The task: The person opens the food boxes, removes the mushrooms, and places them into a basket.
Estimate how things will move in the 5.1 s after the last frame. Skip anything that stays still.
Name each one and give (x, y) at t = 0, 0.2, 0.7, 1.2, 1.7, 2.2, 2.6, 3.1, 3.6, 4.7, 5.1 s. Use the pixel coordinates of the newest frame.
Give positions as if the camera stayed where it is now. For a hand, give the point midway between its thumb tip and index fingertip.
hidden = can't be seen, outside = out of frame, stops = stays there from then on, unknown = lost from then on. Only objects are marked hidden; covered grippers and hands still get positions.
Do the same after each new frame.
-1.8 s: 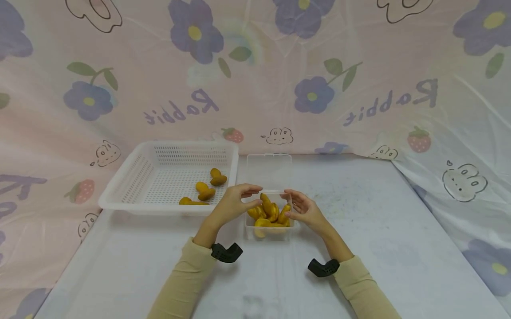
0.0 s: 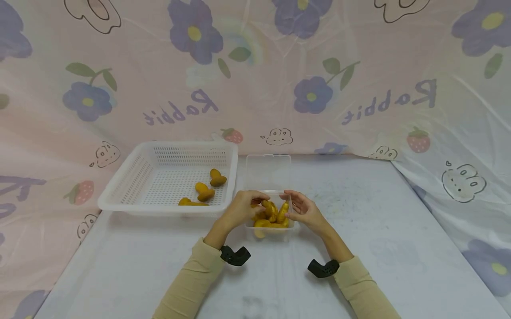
yellow-brown mushroom: (270, 209) (270, 209) (268, 204) (265, 197) (251, 184) (233, 176) (220, 170) (208, 164) (200, 159) (193, 170) (185, 173)
left hand: (270, 205) (270, 205) (267, 199) (261, 192) (244, 181) (224, 172) (209, 166) (197, 159) (188, 152) (183, 161) (178, 159)

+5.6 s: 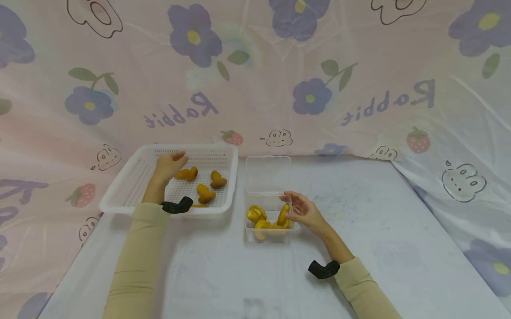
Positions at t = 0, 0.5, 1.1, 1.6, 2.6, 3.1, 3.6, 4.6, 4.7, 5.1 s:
left hand: (187, 154) (200, 150) (223, 159) (249, 177) (280, 201) (286, 207) (289, 211) (288, 209) (287, 207) (283, 202)

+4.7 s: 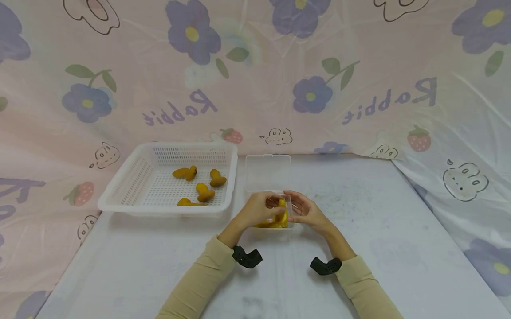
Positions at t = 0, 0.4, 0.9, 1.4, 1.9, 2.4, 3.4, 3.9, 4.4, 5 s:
thick yellow mushroom: (282, 212) (279, 209) (277, 204) (275, 199) (265, 191) (249, 184) (212, 176) (195, 174) (186, 174) (178, 176)
left hand: (287, 206) (283, 201) (276, 199) (271, 194) (259, 187) (241, 181) (205, 175) (190, 174) (178, 173) (170, 174)

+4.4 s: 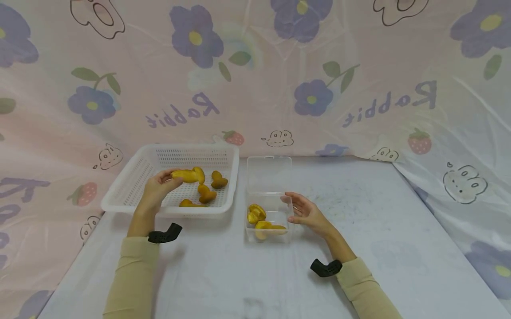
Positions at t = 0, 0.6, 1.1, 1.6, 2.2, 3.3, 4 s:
thick yellow mushroom: (188, 175) (180, 177) (183, 185) (197, 189) stops
left hand: (181, 174) (172, 175) (174, 177) (167, 170) (178, 169) (222, 179) (245, 190)

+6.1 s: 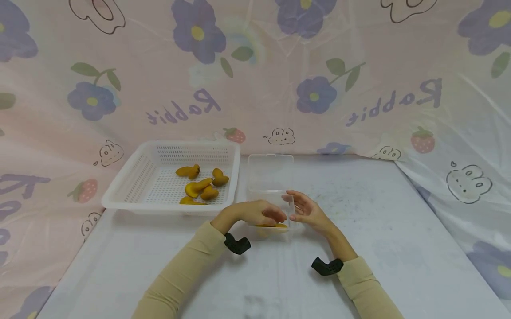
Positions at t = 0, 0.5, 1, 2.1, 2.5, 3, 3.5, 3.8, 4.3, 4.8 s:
wide-capped yellow mushroom: (273, 226) (276, 224) (276, 222) (272, 214) (272, 212) (266, 203) (256, 198) (250, 194) (240, 188) (228, 182)
left hand: (283, 223) (283, 224) (283, 224) (274, 208) (268, 206) (259, 198) (248, 195) (241, 192) (229, 187) (217, 182)

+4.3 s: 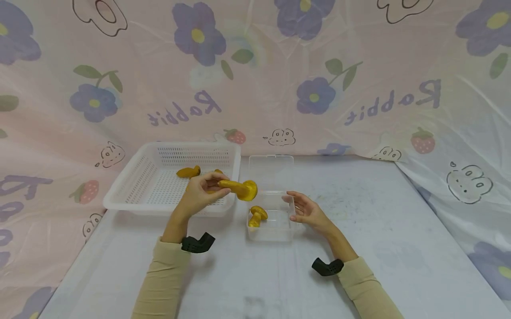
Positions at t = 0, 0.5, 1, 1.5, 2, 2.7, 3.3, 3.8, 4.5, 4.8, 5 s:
wide-capped yellow mushroom: (240, 189) (229, 182) (210, 177) (185, 172) (166, 174) (165, 189) (159, 193) stops
left hand: (230, 188) (218, 182) (199, 178) (174, 175) (157, 173) (158, 180) (158, 175) (177, 170) (207, 176) (219, 181) (229, 184)

